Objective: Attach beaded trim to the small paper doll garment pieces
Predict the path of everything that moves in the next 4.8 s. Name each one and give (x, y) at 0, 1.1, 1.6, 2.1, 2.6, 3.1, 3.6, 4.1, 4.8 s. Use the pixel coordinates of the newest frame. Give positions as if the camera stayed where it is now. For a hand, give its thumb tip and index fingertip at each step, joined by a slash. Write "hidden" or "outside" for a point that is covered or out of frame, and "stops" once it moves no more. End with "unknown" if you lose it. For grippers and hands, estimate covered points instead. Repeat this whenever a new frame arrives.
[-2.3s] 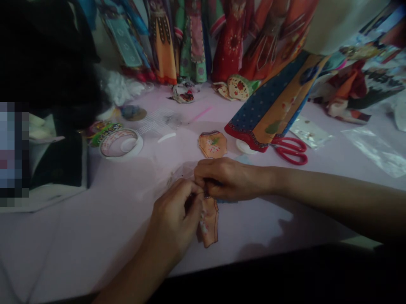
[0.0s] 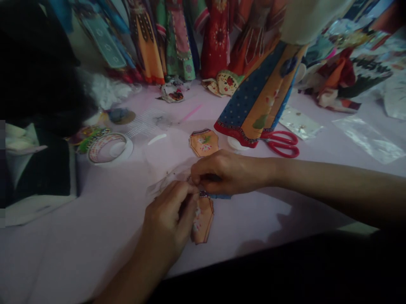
orange floral paper garment piece with beaded edge: (203, 219) (202, 218) (202, 219) (201, 218) (205, 214) (210, 217) (213, 216) stops
blue dotted paper garment piece: (221, 196) (221, 196) (221, 196) (221, 196) (218, 182) (225, 178) (225, 186) (232, 169) (232, 175)
clear plastic sheet of stick-on beads: (171, 179) (173, 178) (172, 177) (173, 178) (184, 176) (182, 180) (183, 182) stops
left hand: (196, 196)/(201, 200) (194, 194)/(199, 201) (195, 195)/(197, 202) (194, 195)/(196, 201) (194, 196)/(197, 199) (197, 204)/(200, 204) (200, 206)/(205, 206) (200, 206)/(205, 207) (196, 210)/(204, 210)
right hand: (206, 186)/(203, 190) (204, 175)/(199, 182) (204, 186)/(200, 189) (201, 180)/(203, 184) (228, 185)/(217, 189) (234, 178)/(226, 179) (218, 179)/(208, 181) (226, 192)/(208, 188) (209, 179)/(197, 178)

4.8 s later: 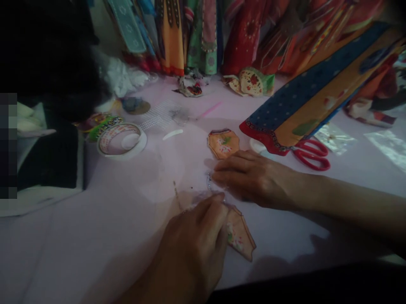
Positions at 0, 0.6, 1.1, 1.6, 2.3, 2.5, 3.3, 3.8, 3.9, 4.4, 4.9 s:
orange floral paper garment piece with beaded edge: (239, 231) (230, 229) (230, 230) (226, 232) (222, 228) (221, 227) (223, 216) (213, 206) (213, 206) (216, 208) (229, 213)
clear plastic sheet of stick-on beads: (200, 186) (201, 187) (201, 186) (199, 185) (199, 188) (200, 185) (192, 169) (192, 169) (192, 169) hidden hidden
left hand: (218, 220)/(227, 221) (210, 215)/(219, 212) (205, 215)/(217, 205) (205, 213)/(215, 205) (199, 211)/(203, 196) (196, 209)/(203, 200) (208, 196)/(210, 196) (203, 190)/(201, 180) (202, 189)/(201, 180) (203, 191)/(203, 191) (214, 195)/(211, 199)
right hand: (231, 184)/(216, 182) (199, 165)/(202, 169) (193, 170)/(198, 170) (192, 169)/(195, 170) (188, 165)/(183, 168) (190, 162)/(191, 166) (256, 167)/(255, 166) (274, 167)/(275, 169) (279, 166)/(276, 169) (219, 172)/(223, 165) (237, 173)/(234, 166)

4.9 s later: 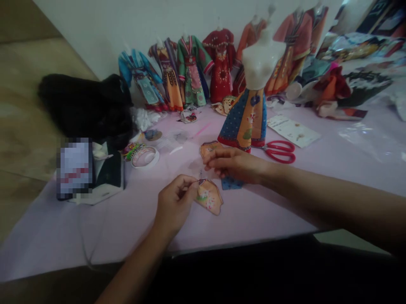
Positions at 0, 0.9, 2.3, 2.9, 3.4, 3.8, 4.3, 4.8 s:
orange floral paper garment piece with beaded edge: (208, 196) (232, 195) (231, 197) (229, 196) (227, 199) (226, 201) (226, 193) (225, 192)
left hand: (197, 184)/(197, 188) (228, 180)/(225, 182) (226, 182)/(225, 184) (225, 180)/(222, 182) (224, 179)/(222, 185) (224, 178)/(222, 186) (218, 174)/(215, 187) (218, 178)/(213, 185)
right hand: (207, 167)/(206, 164) (227, 175)/(229, 175) (226, 179)/(227, 179) (226, 177)/(229, 177) (227, 179)/(227, 177) (226, 184)/(225, 180) (227, 180)/(231, 179) (226, 175)/(231, 175)

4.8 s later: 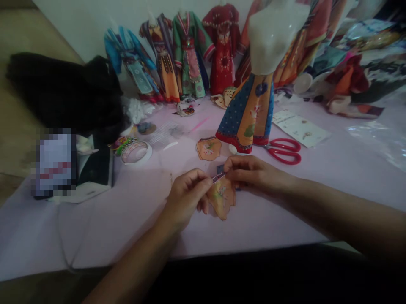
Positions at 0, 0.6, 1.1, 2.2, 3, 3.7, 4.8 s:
orange floral paper garment piece with beaded edge: (221, 196) (222, 197) (221, 196) (224, 194) (223, 196) (224, 198) (217, 187)
left hand: (214, 180)/(208, 188) (216, 179)/(210, 186) (217, 179)/(210, 186) (216, 179)/(210, 185) (216, 177)/(212, 185) (223, 182)/(215, 189) (210, 169)/(203, 180)
right hand: (223, 177)/(228, 177) (223, 172)/(231, 178) (223, 172)/(231, 178) (222, 168)/(229, 177) (222, 169)/(228, 179) (222, 176)/(228, 184) (223, 179)/(232, 181)

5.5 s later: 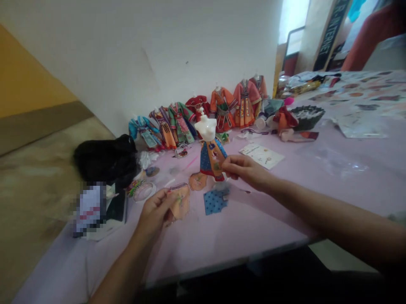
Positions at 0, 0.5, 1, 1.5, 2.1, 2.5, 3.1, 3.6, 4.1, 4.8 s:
orange floral paper garment piece with beaded edge: (180, 202) (197, 179) stops
blue dotted paper garment piece: (215, 201) (215, 201) (215, 202) (221, 208) (218, 199) (225, 199) (227, 204) (228, 208) (229, 212) (227, 191)
left hand: (180, 194)/(175, 200) (186, 169)/(183, 170) (217, 193)/(221, 189) (221, 195)/(223, 195) (218, 190)/(213, 192) (219, 192)/(217, 195) (220, 191)/(216, 196) (229, 199)/(223, 196) (229, 200)/(223, 196) (216, 187)/(222, 202)
right hand: (221, 166)/(227, 174) (231, 188)/(227, 188) (231, 192)/(231, 194) (234, 186)/(229, 187) (232, 193)/(221, 184) (232, 187)/(233, 187) (233, 179)/(233, 178) (231, 181)/(231, 180) (234, 199)/(224, 196) (235, 187)/(226, 179)

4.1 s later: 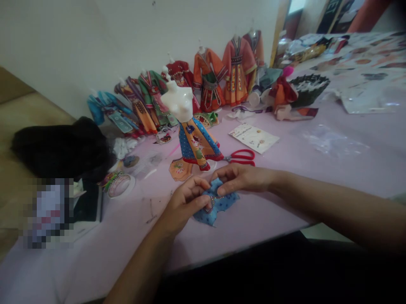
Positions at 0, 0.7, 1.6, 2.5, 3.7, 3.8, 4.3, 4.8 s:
blue dotted paper garment piece: (216, 202) (215, 179) (214, 185) (215, 196) (215, 191) stops
left hand: (212, 197)/(206, 191) (197, 182)/(205, 198) (205, 193)/(207, 180) (202, 192)/(206, 182) (206, 196)/(205, 186) (207, 197)/(205, 186) (203, 196)/(206, 187) (201, 193)/(206, 187)
right hand: (218, 196)/(207, 191) (219, 182)/(209, 171) (218, 178)/(210, 175) (213, 184)/(215, 186) (216, 187)/(219, 181) (214, 186)/(218, 182) (215, 192)/(216, 186) (218, 175)/(218, 171)

